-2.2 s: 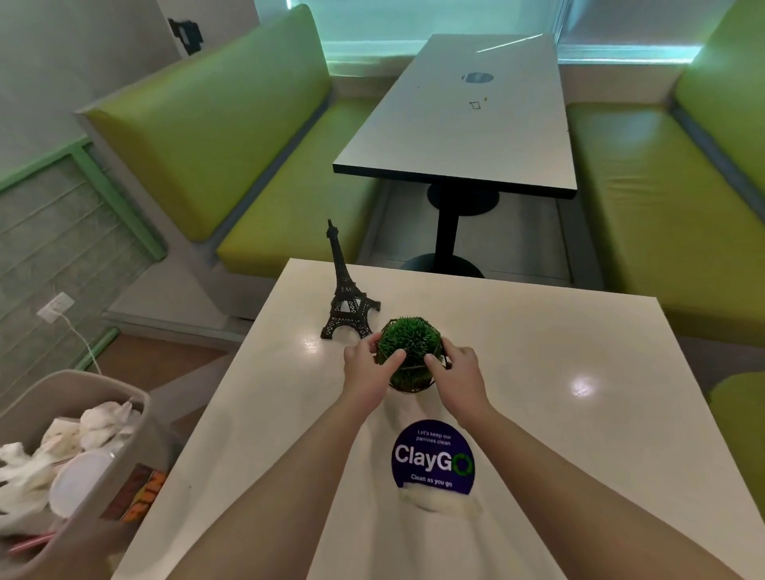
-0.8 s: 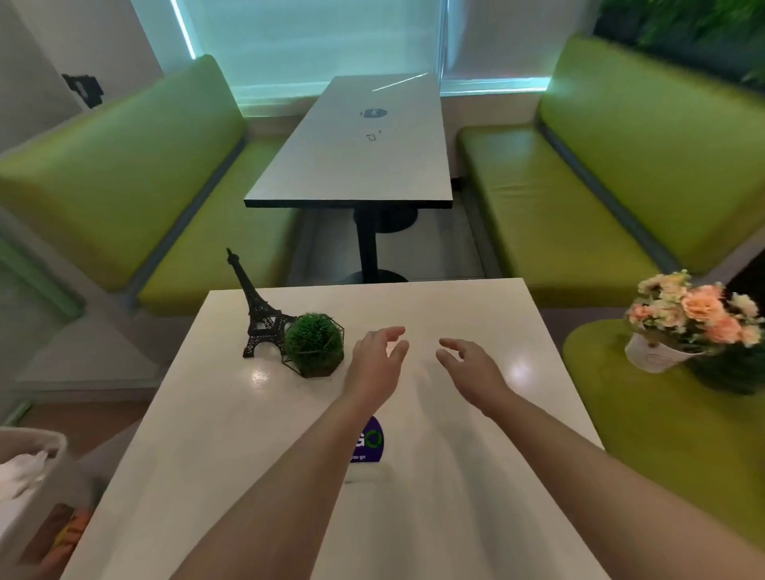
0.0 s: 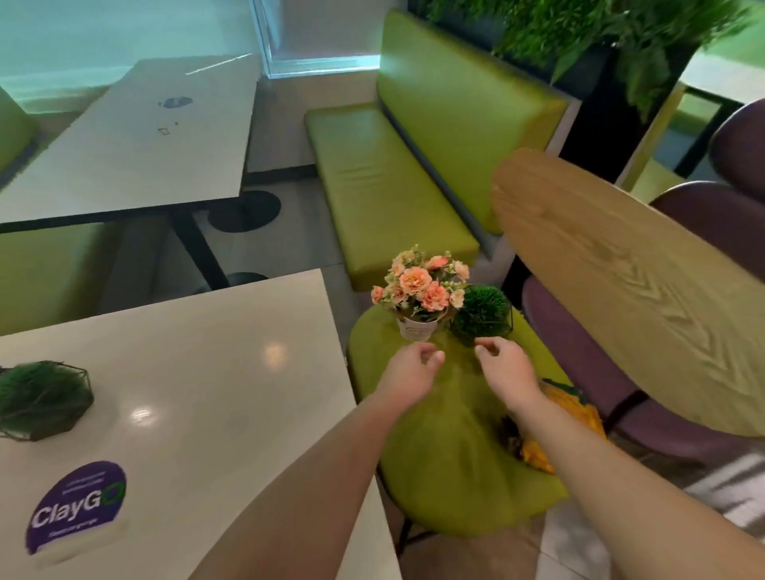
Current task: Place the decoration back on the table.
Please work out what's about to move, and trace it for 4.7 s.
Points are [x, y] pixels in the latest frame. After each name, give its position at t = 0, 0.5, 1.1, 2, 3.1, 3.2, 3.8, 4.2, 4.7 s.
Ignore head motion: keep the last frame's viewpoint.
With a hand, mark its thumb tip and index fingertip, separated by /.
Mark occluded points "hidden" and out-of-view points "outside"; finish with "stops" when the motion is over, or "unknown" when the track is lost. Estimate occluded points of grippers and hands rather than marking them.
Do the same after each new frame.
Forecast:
green grass ball in wire frame: [482, 315] [480, 315] [494, 328] [337, 412] [151, 391] [149, 388] [133, 374] stops
left hand: [442, 351]/[433, 345] [484, 321]/[446, 326] [502, 319]/[465, 328] [315, 427]/[297, 409] [106, 412]/[99, 404] [88, 407]/[85, 400] [47, 395]/outside stops
right hand: [479, 343]/[476, 340] [511, 313]/[520, 307] [521, 320]/[527, 322] [351, 424]/[369, 413] [151, 389]/[173, 377] [149, 385]/[171, 373] [136, 364]/[152, 358] stops

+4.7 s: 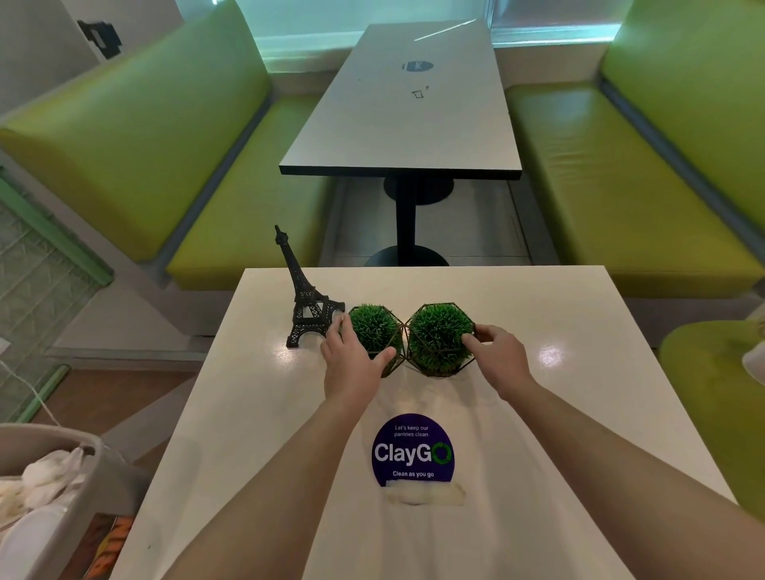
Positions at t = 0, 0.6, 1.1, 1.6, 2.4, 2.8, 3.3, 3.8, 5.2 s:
white pot of peach flowers: [757, 352] [757, 352] [757, 352] [757, 352] outside [757, 298] [589, 244] [431, 229] [401, 274]
left hand: [391, 343]/[340, 311] [429, 336]/[397, 306] [648, 377]/[622, 352] outside outside outside [623, 273]/[600, 255] [433, 257]/[418, 250] [376, 289]/[371, 289]
right hand: [468, 334]/[468, 329] [514, 339]/[516, 329] [736, 403]/[740, 387] outside outside outside [654, 276]/[646, 260] [465, 252]/[468, 240] [426, 282]/[428, 288]

